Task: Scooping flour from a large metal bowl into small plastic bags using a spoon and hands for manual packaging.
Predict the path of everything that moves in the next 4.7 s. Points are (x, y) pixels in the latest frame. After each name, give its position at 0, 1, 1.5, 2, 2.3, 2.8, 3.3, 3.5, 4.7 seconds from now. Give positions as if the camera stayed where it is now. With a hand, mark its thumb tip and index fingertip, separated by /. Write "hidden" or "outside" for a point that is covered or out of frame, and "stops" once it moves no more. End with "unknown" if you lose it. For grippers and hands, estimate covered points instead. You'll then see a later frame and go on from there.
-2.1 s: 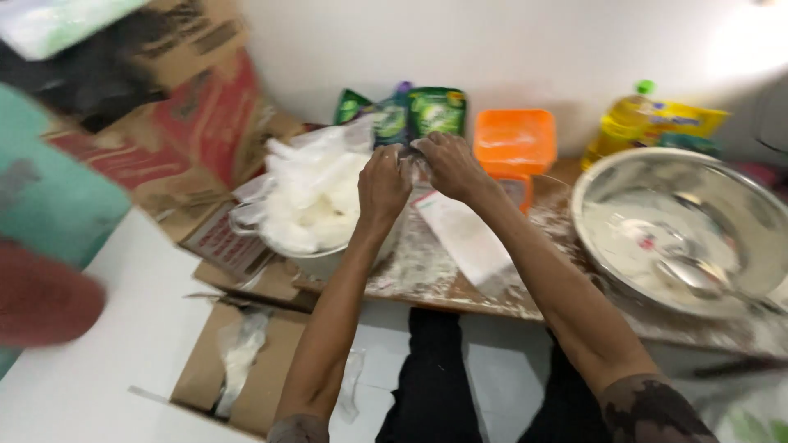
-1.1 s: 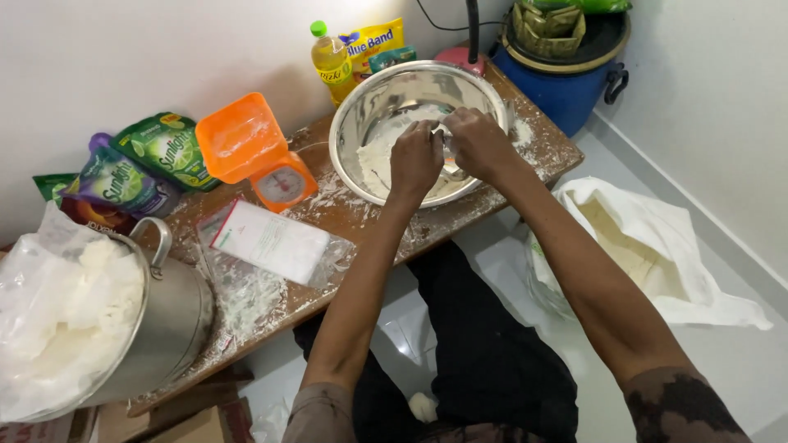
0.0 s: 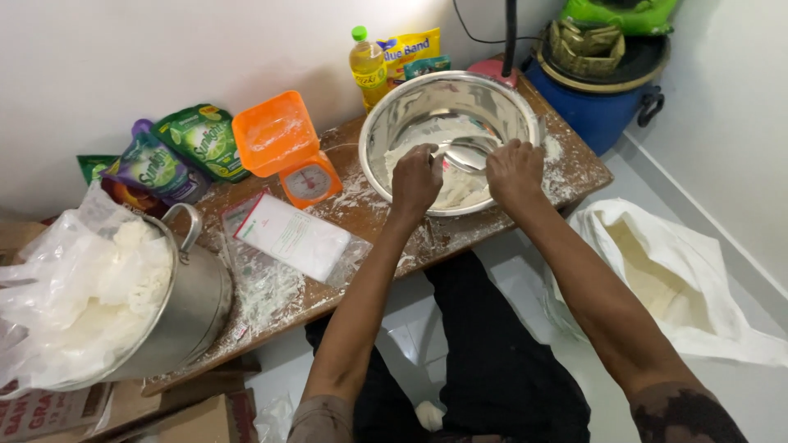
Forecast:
metal scoop: (468, 155) (692, 214) (728, 290) (676, 305) (698, 291) (687, 298) hidden hidden hidden
white flour sack: (653, 281) (653, 281) (653, 281) (664, 289) (660, 285) (663, 284) (666, 284) (670, 284) (662, 282)
left hand: (441, 159)/(438, 150) (676, 211)/(675, 199) (703, 258)/(707, 248) (627, 266)/(636, 255) (606, 261)/(626, 237) (614, 245)/(615, 234) (625, 239)/(652, 217) (631, 234)/(659, 212) (618, 229)/(646, 211)
right hand: (501, 166)/(509, 171) (733, 268)/(732, 269) (773, 344)/(766, 349) (719, 349)/(710, 360) (728, 333)/(722, 344) (712, 323)/(704, 330) (660, 300)/(660, 302) (654, 301)/(653, 302) (608, 270)/(604, 277)

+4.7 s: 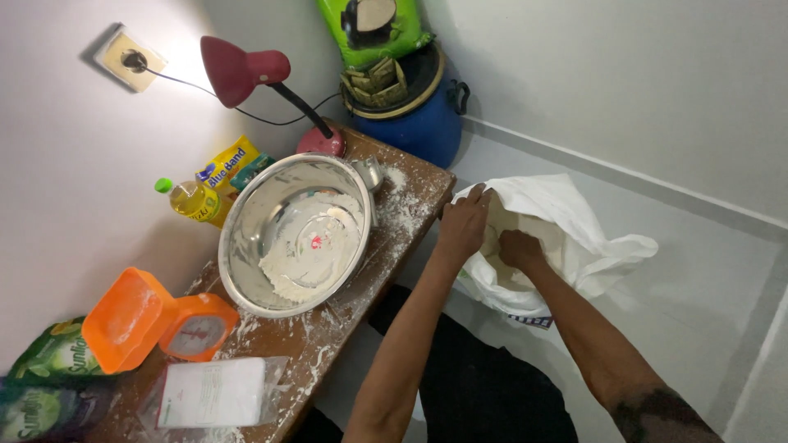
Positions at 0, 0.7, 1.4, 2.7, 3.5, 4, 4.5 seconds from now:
metal scoop: hidden (513, 242) (520, 250) (531, 242) (518, 218) (402, 201) (301, 227)
white flour sack: (529, 246) (529, 255) (526, 254) (515, 254) stops
left hand: (478, 219)/(488, 194) (469, 229)/(481, 206) (470, 222)/(472, 208) (450, 223)/(438, 206) (430, 222)/(419, 205) (321, 244)/(307, 226) (248, 299)/(233, 287)
right hand: (508, 244)/(509, 253) (553, 267)/(552, 259) (556, 273)/(558, 263) (570, 265)/(571, 254) (558, 241)/(560, 229) (444, 214)/(450, 208) (338, 230)/(345, 224)

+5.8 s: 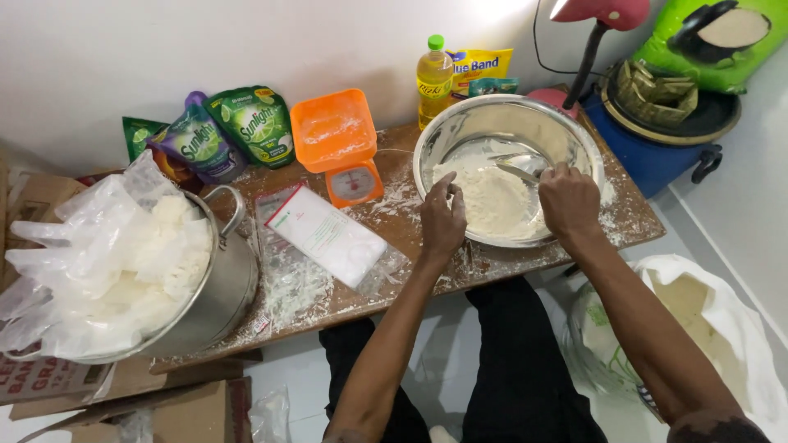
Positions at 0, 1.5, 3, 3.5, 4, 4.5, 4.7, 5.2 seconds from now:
metal scoop: (522, 169) (573, 174) outside (700, 373) (690, 362) (650, 339) (637, 336) (627, 329)
white flour sack: (683, 332) (683, 332) (683, 332) (682, 347) (692, 345) (689, 340) (690, 339) (699, 346)
left hand: (460, 194)/(457, 173) (499, 203)/(494, 177) (714, 328)/(722, 308) (661, 361)/(650, 347) (657, 358)/(647, 355) (648, 356)/(636, 353) stops
right hand: (556, 182)/(558, 183) (626, 210)/(623, 214) outside (735, 407)/(727, 421) (711, 385)/(706, 397) (679, 358)/(675, 368) (662, 354)/(660, 359) (648, 348)/(645, 352)

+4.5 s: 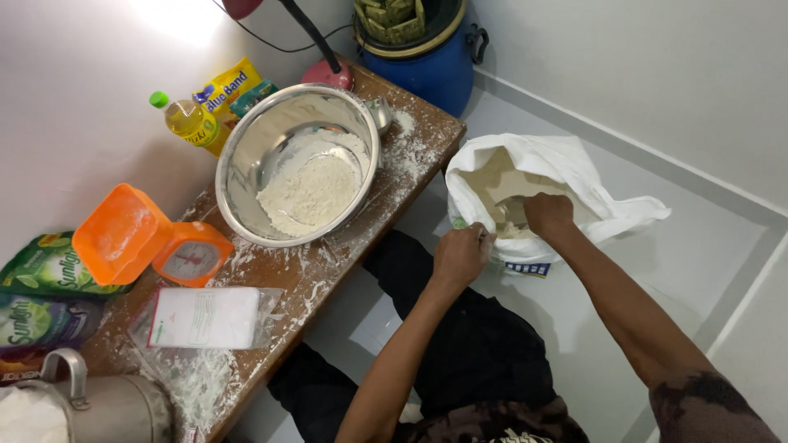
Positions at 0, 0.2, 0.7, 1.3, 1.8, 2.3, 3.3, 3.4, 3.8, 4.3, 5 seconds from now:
metal scoop: (512, 212) (506, 215) (498, 214) (495, 211) (499, 193) (498, 191) (521, 199) (521, 201) (522, 199) (530, 182) (448, 145)
left hand: (485, 236)/(482, 239) (486, 238)/(480, 239) (486, 240)/(481, 244) (486, 242)/(482, 248) (488, 243)/(482, 246) (487, 243)/(481, 247) (497, 206)/(495, 198) (496, 202)/(492, 191) (479, 199)/(474, 189) (466, 197)/(466, 191) (401, 195)/(407, 194)
right hand: (539, 211)/(540, 221) (529, 216)/(531, 221) (520, 218)/(521, 222) (517, 219)/(518, 220) (526, 208)/(523, 201) (519, 207)/(518, 199) (559, 223)/(557, 214) (559, 226)/(557, 216) (561, 225)/(560, 217) (571, 210)/(571, 200) (486, 166)/(490, 152)

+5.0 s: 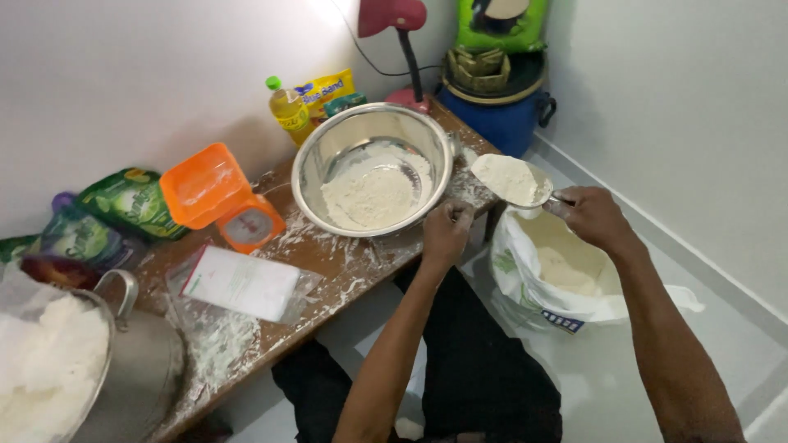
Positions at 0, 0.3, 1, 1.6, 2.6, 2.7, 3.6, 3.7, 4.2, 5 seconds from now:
metal scoop: (515, 181) (436, 163) (399, 171) (386, 176) (385, 167) (386, 166) (441, 160) (462, 161) (580, 189) (637, 254)
left hand: (467, 212)/(469, 214) (414, 215)/(417, 213) (378, 229)/(380, 228) (378, 231)/(379, 229) (376, 229)/(379, 227) (375, 229)/(378, 227) (418, 214)/(417, 205) (432, 211)/(431, 201) (531, 216)/(528, 208) (576, 251)/(573, 240)
right hand: (547, 207)/(551, 197) (471, 182)/(471, 172) (433, 176)/(441, 182) (414, 173)/(420, 175) (419, 169)/(420, 173) (421, 169)/(422, 172) (482, 169)/(482, 174) (506, 175)/(506, 180) (630, 218)/(626, 226) (693, 290)/(687, 297)

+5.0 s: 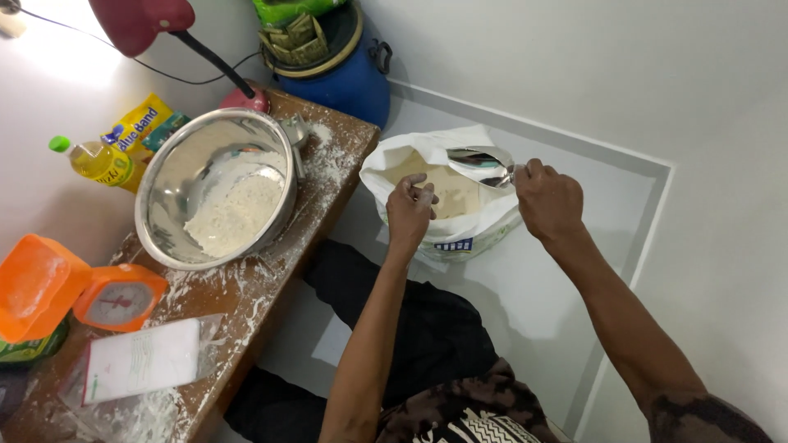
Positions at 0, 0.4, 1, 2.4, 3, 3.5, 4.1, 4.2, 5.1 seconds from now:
metal scoop: (483, 166) (474, 190) (458, 188) (422, 203) (424, 191) (427, 187) (453, 187) (454, 187) (425, 156)
white flour sack: (443, 192) (443, 192) (432, 191) (430, 183) (433, 185) (433, 187) (432, 195) stops
left hand: (429, 187)/(426, 178) (426, 211)/(421, 201) (428, 227)/(416, 211) (418, 230)/(414, 232) (420, 230)/(416, 232) (419, 230)/(419, 229) (419, 212)/(413, 203) (415, 207)/(411, 201) (375, 191)/(379, 194)
right hand: (534, 179)/(532, 187) (516, 196)/(515, 203) (476, 202)/(478, 208) (437, 206)/(438, 207) (447, 200)/(447, 196) (462, 201)/(462, 197) (487, 204)/(488, 199) (488, 205)/(488, 199) (460, 171)/(463, 164)

